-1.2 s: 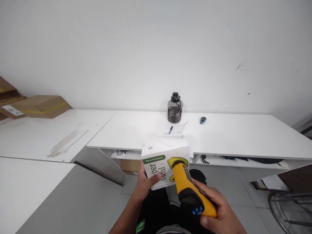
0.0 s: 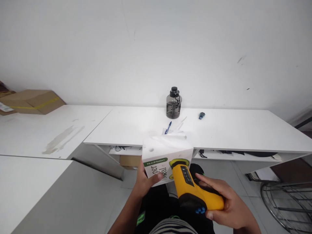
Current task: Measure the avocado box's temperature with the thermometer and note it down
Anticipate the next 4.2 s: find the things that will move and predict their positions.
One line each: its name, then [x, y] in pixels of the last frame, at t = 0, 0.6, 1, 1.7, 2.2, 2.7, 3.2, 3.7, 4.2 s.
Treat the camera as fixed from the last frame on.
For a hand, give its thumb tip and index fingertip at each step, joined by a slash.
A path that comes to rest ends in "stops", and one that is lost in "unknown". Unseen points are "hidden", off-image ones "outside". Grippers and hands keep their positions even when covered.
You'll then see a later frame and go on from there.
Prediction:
white avocado box: [167, 161] [167, 164] [167, 165] [138, 135] [142, 127] [142, 126] [144, 123] [149, 117] [151, 116]
yellow infrared thermometer: [193, 191] [193, 197] [193, 197] [195, 149] [196, 126] [196, 126] [196, 125] [189, 125] [189, 125]
left hand: [161, 173]/[154, 153] [161, 177]/[153, 154] [161, 179]/[153, 154] [142, 139]/[130, 138] [147, 135]/[133, 133] [147, 135]/[132, 132] [148, 131]/[134, 130] [153, 126]/[140, 123] [155, 127]/[141, 125]
right hand: [206, 212]/[198, 176] [209, 219]/[199, 180] [209, 220]/[198, 183] [195, 157]/[199, 146] [194, 132]/[201, 125] [194, 132]/[201, 126] [194, 130]/[198, 126] [175, 127]/[168, 124] [173, 124]/[174, 126]

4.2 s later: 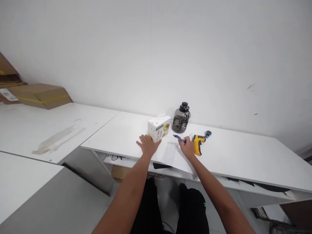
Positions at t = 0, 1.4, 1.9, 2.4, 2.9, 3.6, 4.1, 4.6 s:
blue pen: [180, 139] [185, 144] [185, 144] [185, 144] [185, 144] [186, 145] [186, 145] [176, 146]
right hand: [180, 139]/[180, 141] [179, 143]/[181, 148] [178, 143]/[181, 148] [179, 143]/[181, 148] [178, 142]/[181, 148] [180, 139]/[177, 144] [178, 140]/[176, 144] [182, 143]/[180, 137]

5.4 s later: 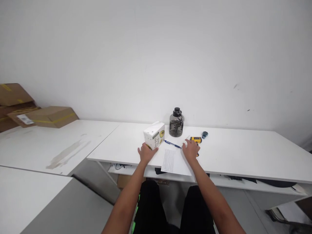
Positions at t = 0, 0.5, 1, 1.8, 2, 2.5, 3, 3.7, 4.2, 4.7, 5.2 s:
white avocado box: [155, 135] [150, 135] [149, 136] [155, 142] [168, 160] [172, 171] [172, 171] [173, 170] [172, 171] [166, 172] [167, 172]
yellow infrared thermometer: [195, 140] [196, 142] [198, 142] [196, 166] [192, 181] [202, 194] [201, 194] [200, 194] [198, 196] [191, 204] [192, 204]
left hand: [157, 148]/[149, 145] [154, 143]/[146, 145] [148, 143]/[144, 144] [152, 147]/[148, 147] [159, 165]/[157, 160] [162, 183]/[156, 168] [161, 185]/[154, 168] [161, 184]/[153, 167] [160, 188]/[153, 168] [153, 190]/[146, 168] [153, 192]/[148, 168]
right hand: [185, 143]/[186, 140] [192, 146]/[197, 144] [194, 145]/[200, 143] [194, 167]/[190, 166] [199, 199]/[188, 179] [212, 219]/[197, 185] [214, 222]/[196, 187] [213, 223]/[195, 186] [210, 227]/[195, 186] outside/[191, 190] outside/[193, 188]

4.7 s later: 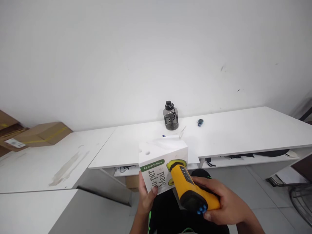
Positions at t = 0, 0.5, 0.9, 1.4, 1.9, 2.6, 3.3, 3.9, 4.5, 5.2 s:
white avocado box: [162, 166] [163, 166] [165, 166] [165, 166] [145, 144] [145, 139] [145, 140] [151, 132] stops
yellow infrared thermometer: [190, 190] [191, 190] [192, 188] [194, 187] [203, 159] [208, 152] [198, 133] [194, 136] stops
left hand: [154, 185]/[146, 165] [154, 187]/[148, 166] [155, 186]/[150, 166] [157, 187]/[149, 166] [147, 153]/[141, 152] [152, 148]/[142, 150] [151, 148]/[139, 147] [154, 142]/[143, 142] stops
right hand: [205, 216]/[190, 178] [207, 215]/[190, 176] [207, 212]/[191, 174] [209, 212]/[191, 177] [202, 169]/[200, 153] [202, 156]/[203, 152] [197, 140]/[201, 132] [177, 136]/[178, 134] [168, 139]/[172, 141] [174, 143]/[175, 146]

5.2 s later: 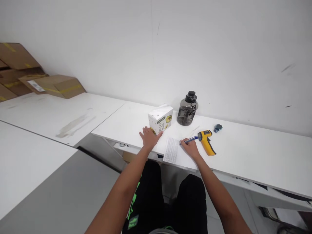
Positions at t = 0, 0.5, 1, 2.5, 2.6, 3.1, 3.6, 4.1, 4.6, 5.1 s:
blue pen: [190, 140] [189, 140] [190, 140] [187, 145] [185, 144] [174, 133] stops
right hand: [182, 141]/[181, 144] [180, 141]/[180, 145] [180, 142]/[181, 146] [183, 137]/[183, 135] [183, 138]/[183, 134] [182, 139]/[182, 132] stops

